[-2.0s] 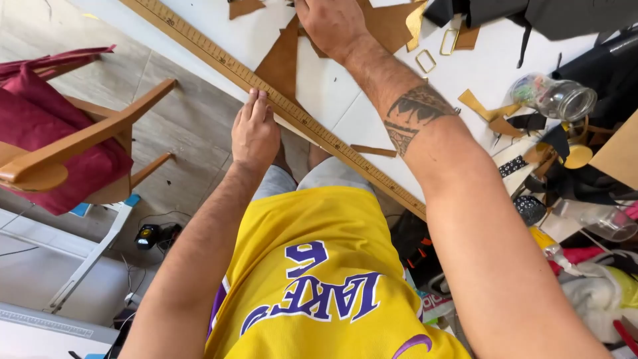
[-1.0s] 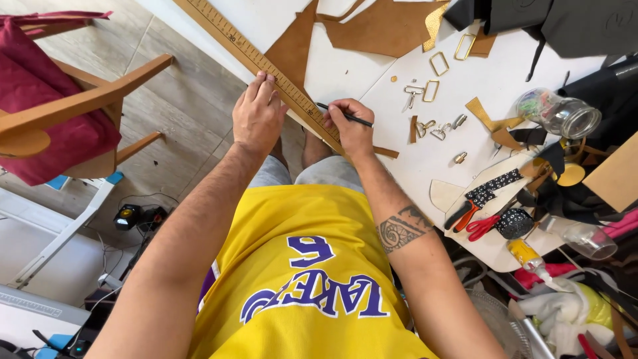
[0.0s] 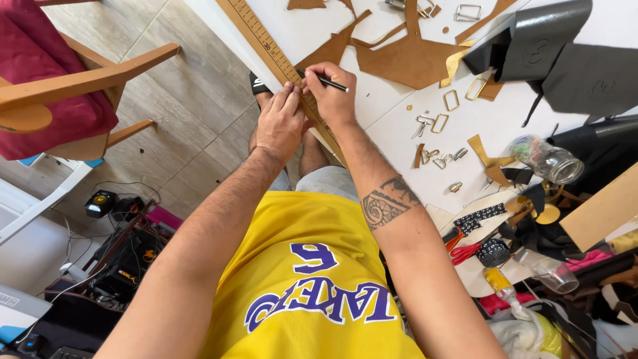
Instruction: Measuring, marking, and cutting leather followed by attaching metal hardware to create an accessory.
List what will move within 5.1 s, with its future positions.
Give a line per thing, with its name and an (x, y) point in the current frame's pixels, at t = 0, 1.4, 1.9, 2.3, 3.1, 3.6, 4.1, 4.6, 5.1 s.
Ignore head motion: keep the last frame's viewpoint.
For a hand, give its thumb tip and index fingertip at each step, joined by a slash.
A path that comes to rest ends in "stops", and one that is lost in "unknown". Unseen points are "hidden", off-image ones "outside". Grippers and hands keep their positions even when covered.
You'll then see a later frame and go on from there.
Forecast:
long wooden ruler: (279, 65) (166, 156) (439, 124) (461, 149) (497, 118) (501, 130) stops
black pen: (324, 81) (418, 134) stops
brown leather piece: (321, 57) (321, 57) (321, 57) (320, 89) (269, 117) (382, 150) (421, 193) (379, 143) (429, 178)
left hand: (310, 124)/(303, 98) (282, 190)/(280, 184) (286, 105)/(291, 82) (307, 111)/(309, 54) (271, 139)/(272, 116) (391, 183)/(413, 144) (394, 343)/(519, 107) (402, 197)/(431, 172) (454, 205)/(468, 190)
right hand: (307, 71)/(304, 75) (330, 213)/(340, 190) (376, 241)/(387, 248) (367, 255)/(380, 263) (475, 127)/(493, 133) (423, 183)/(413, 157) (453, 261)/(452, 243) (392, 240)/(388, 236) (453, 258)/(464, 261)

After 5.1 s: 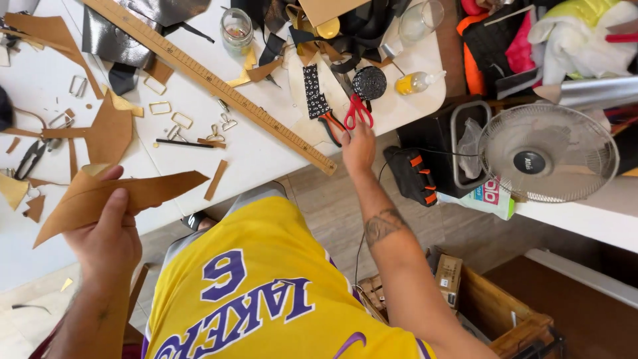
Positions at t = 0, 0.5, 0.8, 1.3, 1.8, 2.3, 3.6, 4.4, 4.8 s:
brown leather piece: (110, 195) (94, 191) (47, 211) outside outside outside outside outside outside
red-handled scissors: (355, 106) (362, 104) (361, 123) (170, 239) (84, 237) (90, 230) (93, 228) (102, 216) (109, 211)
left hand: (120, 190)/(113, 174) (127, 178)/(91, 161) (98, 188)/(52, 173) (19, 207)/outside outside outside outside (12, 207)/outside (18, 201)/outside
right hand: (345, 130)/(356, 118) (363, 119)/(371, 108) (359, 143)/(368, 122) (165, 280)/(154, 247) (57, 287)/(62, 251) (64, 276)/(72, 247) (77, 272)/(78, 252) (92, 255)/(92, 241) (93, 252)/(97, 238)

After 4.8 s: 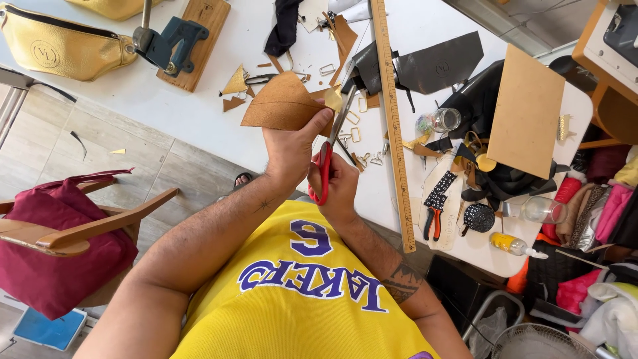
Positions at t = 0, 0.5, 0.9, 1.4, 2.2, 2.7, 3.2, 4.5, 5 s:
brown leather piece: (282, 105) (310, 97) (320, 100) (313, 119) (304, 98) (295, 105) (292, 99) (299, 105) (299, 108)
red-handled scissors: (328, 152) (374, 137) (376, 142) (364, 144) (332, 187) stops
left hand: (333, 111)/(314, 99) (340, 141)/(322, 112) (343, 142)/(329, 117) (314, 125)/(273, 71) (314, 152)/(287, 79) (308, 152)/(280, 82) (308, 148)/(277, 79) (313, 153)/(285, 84) (312, 154)/(286, 86)
right hand: (306, 166)/(311, 160) (345, 146)/(351, 135) (344, 152)/(362, 132) (326, 159)/(349, 135) (320, 209)/(318, 194) (314, 207)/(315, 189) stops

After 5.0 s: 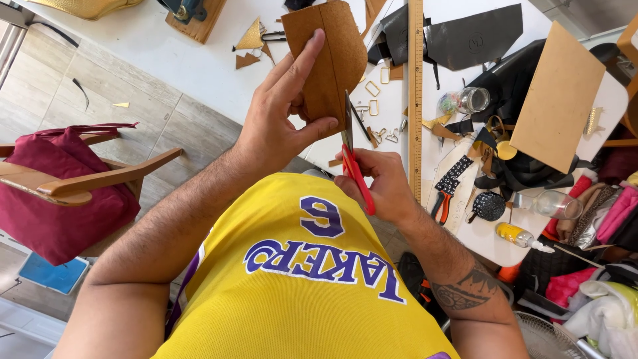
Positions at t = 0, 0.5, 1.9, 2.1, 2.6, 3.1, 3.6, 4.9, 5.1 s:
brown leather piece: (329, 64) (330, 67) (342, 75) (341, 75) (338, 80) (335, 82) (345, 96) (347, 98) (347, 103)
left hand: (336, 120)/(318, 36) (334, 125)/(318, 40) (343, 111)/(327, 39) (344, 111)/(326, 41) (342, 117)/(323, 47) (340, 120)/(320, 50) (344, 116)/(333, 48) (341, 108)/(340, 42) (343, 115)/(341, 49)
right hand: (335, 178)/(336, 159) (338, 180)/(337, 166) (338, 183)/(338, 171) (337, 181)/(336, 166) (337, 179)/(337, 168) (336, 184)/(337, 176) stops

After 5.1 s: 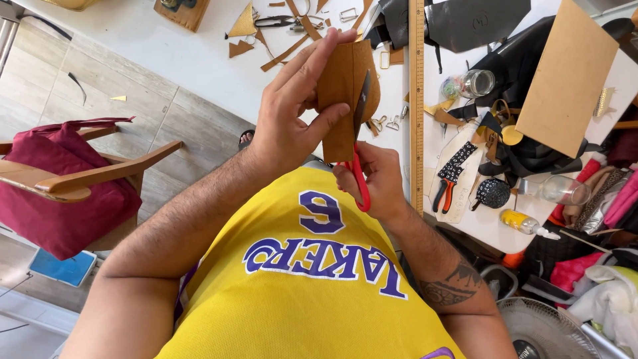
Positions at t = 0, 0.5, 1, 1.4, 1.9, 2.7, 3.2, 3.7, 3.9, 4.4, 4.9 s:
brown leather piece: (343, 90) (337, 89) (337, 94) (339, 114) (334, 118) (328, 124) (329, 126) (329, 125) (332, 132) (331, 134) (339, 122)
red-handled scissors: (355, 150) (351, 148) (349, 151) (355, 151) (351, 154) (346, 151) (349, 146) (348, 143) (352, 148) (350, 146) (360, 120)
left hand: (339, 103)/(333, 31) (331, 106)/(325, 31) (330, 83)/(315, 15) (336, 98)/(335, 57) (331, 100)/(331, 59) (332, 93)/(326, 87) (338, 94)/(331, 90) (331, 85)/(328, 89) (337, 93)/(332, 97) (329, 93)/(332, 100) (347, 79)/(346, 87)
right hand: (334, 167)/(339, 166) (332, 167)/(341, 172) (328, 169)/(335, 168) (334, 175)/(342, 167) (332, 174)/(346, 182) (327, 177)/(336, 173) (334, 169)/(337, 166) (329, 167)/(330, 156) (336, 167)/(335, 165) (338, 163)/(331, 156) (348, 150)/(356, 154)

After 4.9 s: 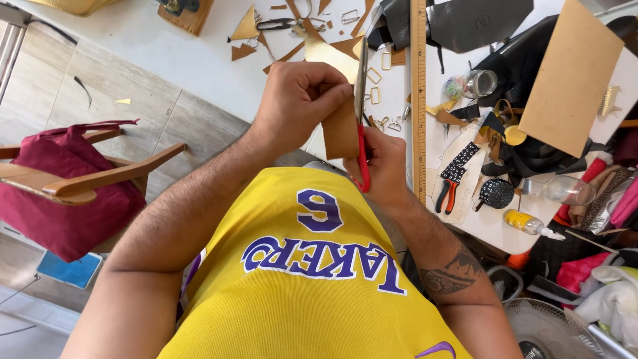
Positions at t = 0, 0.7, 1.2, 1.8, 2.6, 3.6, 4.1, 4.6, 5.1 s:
brown leather piece: (340, 128) (301, 85) (325, 124) (338, 153) (331, 139) (321, 154) (305, 139) (295, 142) (299, 157)
red-handled scissors: (361, 125) (414, 195) (445, 171) (451, 171) stops
left hand: (348, 85)/(346, 93) (287, 46)/(291, 49) (323, 109)/(321, 89) (337, 140)/(335, 128) (334, 153)/(339, 143) (321, 156)/(318, 159) (305, 145)/(305, 140) (305, 152)/(308, 139) (308, 171)/(307, 146)
right hand: (349, 154)/(357, 158) (396, 196)/(417, 190) (435, 180)/(454, 175) (356, 170)/(345, 156) (336, 136)/(341, 142) (333, 152)/(331, 149) (371, 183)/(372, 179) (372, 174)/(375, 167) (388, 130)/(393, 130)

